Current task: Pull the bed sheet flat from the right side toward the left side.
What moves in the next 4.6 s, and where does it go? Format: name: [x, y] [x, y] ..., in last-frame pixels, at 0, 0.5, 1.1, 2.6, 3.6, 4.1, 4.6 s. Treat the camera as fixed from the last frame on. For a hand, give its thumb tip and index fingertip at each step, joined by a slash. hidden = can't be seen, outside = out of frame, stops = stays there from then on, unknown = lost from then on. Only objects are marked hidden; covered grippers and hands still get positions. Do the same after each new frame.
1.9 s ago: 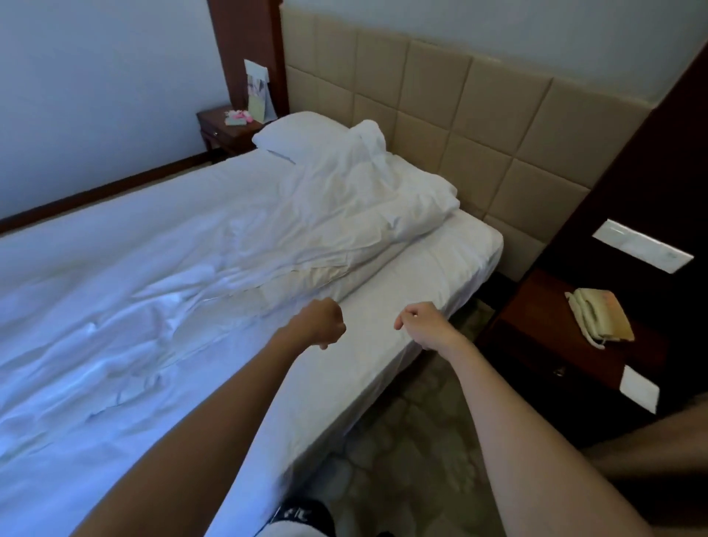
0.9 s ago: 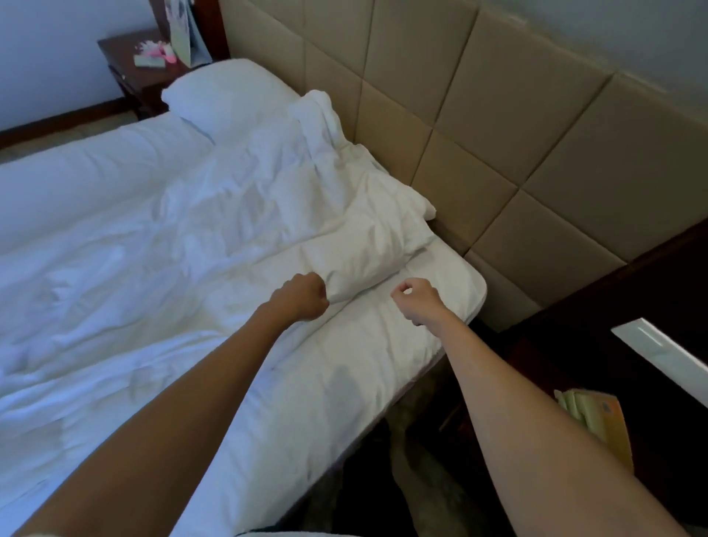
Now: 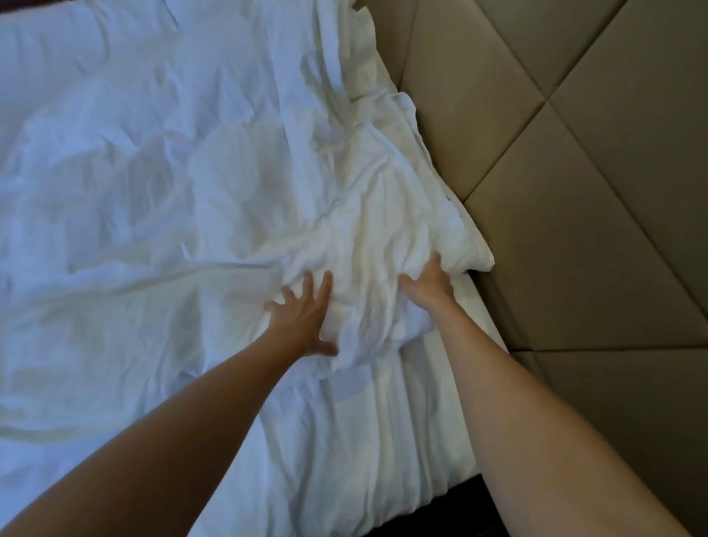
white duvet: [194, 210] [260, 194] [206, 189] outside outside outside outside
left hand: [334, 347]/[323, 272] [420, 206]/[423, 202] [444, 216]/[374, 159] outside outside outside outside
right hand: [398, 272]/[429, 253] [538, 131]/[539, 125] [381, 231]/[379, 220] outside outside outside outside

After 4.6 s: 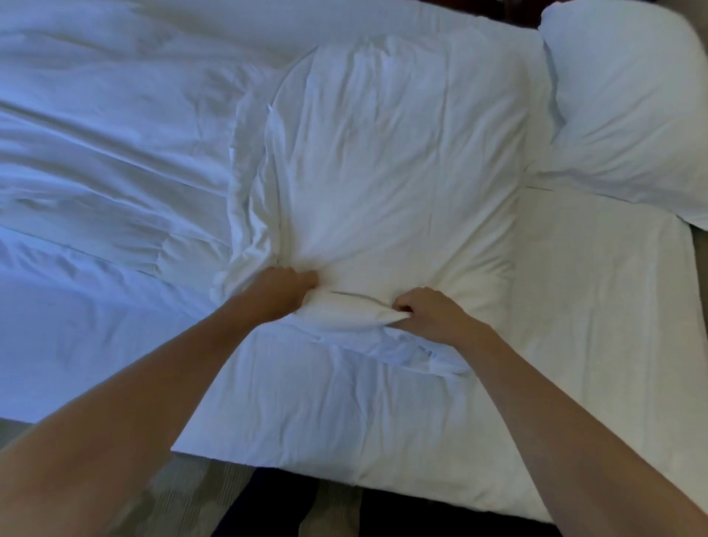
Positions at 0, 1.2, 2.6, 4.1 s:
white duvet: [288, 183] [355, 169] [395, 169] [322, 202]
left hand: [303, 281]/[308, 280] [384, 232]/[381, 189] [397, 160]/[395, 112] [329, 279]/[322, 242]
right hand: [386, 323]/[408, 323] [422, 222]/[458, 198] [410, 147]/[438, 111] [378, 284]/[417, 265]

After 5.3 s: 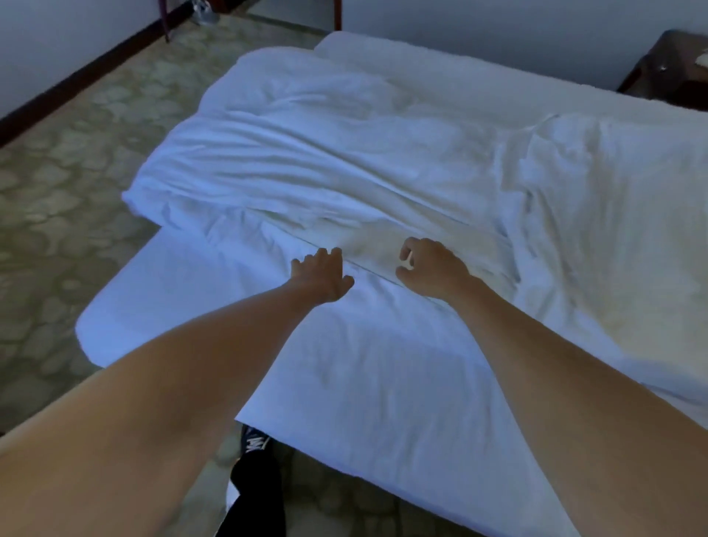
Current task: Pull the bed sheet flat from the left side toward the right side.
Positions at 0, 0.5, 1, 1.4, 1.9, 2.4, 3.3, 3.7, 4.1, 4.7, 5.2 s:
white duvet: [431, 194] [289, 147] [263, 135] [283, 149] [388, 156] [547, 189] [605, 219] [585, 222] [573, 212] [560, 202] [518, 204]
left hand: [347, 275]/[332, 261] [214, 206]/[183, 216] [177, 168]/[177, 186] [187, 164]/[185, 176] [338, 151]/[364, 109] [457, 235]/[491, 249] [494, 283]/[505, 278] [523, 346]/[526, 324] [458, 213]/[470, 171] [452, 271]/[463, 221] [441, 131]/[467, 91]
right hand: [398, 269]/[403, 261] [250, 219]/[250, 180] [212, 202]/[220, 205] [215, 219]/[228, 198] [371, 108]/[412, 121] [499, 208]/[505, 224] [520, 252]/[558, 234] [560, 297]/[573, 294] [478, 237]/[499, 195] [502, 266]/[512, 241] [521, 137]/[518, 100]

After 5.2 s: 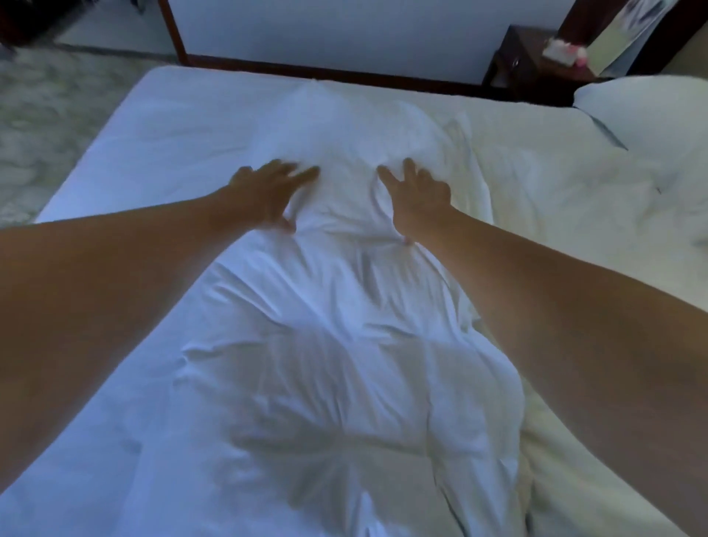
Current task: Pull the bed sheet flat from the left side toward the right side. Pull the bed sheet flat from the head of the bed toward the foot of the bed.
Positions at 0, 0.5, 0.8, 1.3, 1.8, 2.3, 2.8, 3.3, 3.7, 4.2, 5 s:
white duvet: [420, 299] [392, 256] [386, 262] [429, 276] [472, 339] [461, 352] [474, 358] outside outside outside outside
left hand: [293, 227]/[313, 164] [316, 253]/[340, 195] [325, 224]/[336, 205] [325, 250]/[323, 232] [318, 443]/[302, 388] [263, 446]/[170, 404] [235, 419]/[172, 424] [587, 342]/[527, 314] outside outside outside/[689, 377]
right hand: [400, 216]/[384, 167] [390, 218]/[389, 197] [381, 216]/[389, 200] [388, 267]/[392, 244] [379, 408]/[405, 360] [378, 468]/[419, 389] [391, 462]/[424, 391] outside/[692, 406] outside outside outside

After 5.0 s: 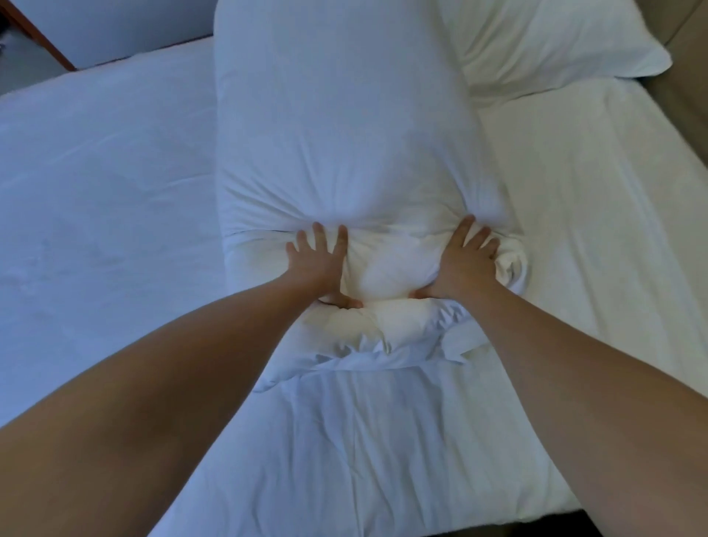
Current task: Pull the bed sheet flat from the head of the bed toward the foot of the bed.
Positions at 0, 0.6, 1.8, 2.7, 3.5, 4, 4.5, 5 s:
white duvet: [360, 188] [364, 178] [379, 195] [379, 202] [368, 190] [380, 211] [369, 199] [371, 212]
left hand: [361, 308]/[339, 225] [302, 237]/[285, 197] [348, 184]/[354, 124] [338, 99]/[316, 78] [358, 91]/[324, 68] [356, 140]/[330, 126] [335, 206]/[271, 199] [307, 193]/[247, 208]
right hand: [408, 293]/[474, 218] [327, 183]/[351, 102] [354, 149]/[396, 106] [344, 84]/[375, 48] [347, 80]/[368, 45] [411, 118]/[433, 92] [448, 181]/[522, 177] [452, 168]/[495, 203]

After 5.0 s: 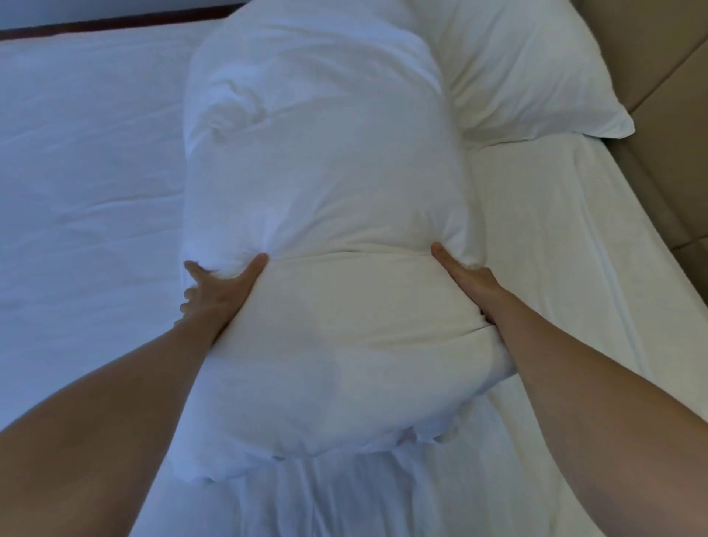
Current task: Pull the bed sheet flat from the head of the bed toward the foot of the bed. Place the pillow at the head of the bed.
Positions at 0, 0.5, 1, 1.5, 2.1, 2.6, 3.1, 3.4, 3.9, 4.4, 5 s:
white duvet: [337, 238] [329, 234] [387, 252] [540, 288] [520, 275] stops
white pillow: [520, 66] [520, 66] [520, 66] [520, 66] [520, 66] [520, 66] [520, 66] [520, 66] [520, 66] [472, 61] outside
left hand: [267, 256]/[192, 262] [257, 249]/[224, 282] [400, 299]/[349, 310] [643, 364]/[579, 343] [685, 351]/[666, 366] outside outside outside [489, 73]/[439, 85] [491, 47]/[486, 70] outside
right hand: [434, 243]/[472, 269] [457, 242]/[475, 273] [627, 244]/[618, 271] outside outside outside outside outside [557, 81]/[584, 66] [531, 113]/[567, 51] outside

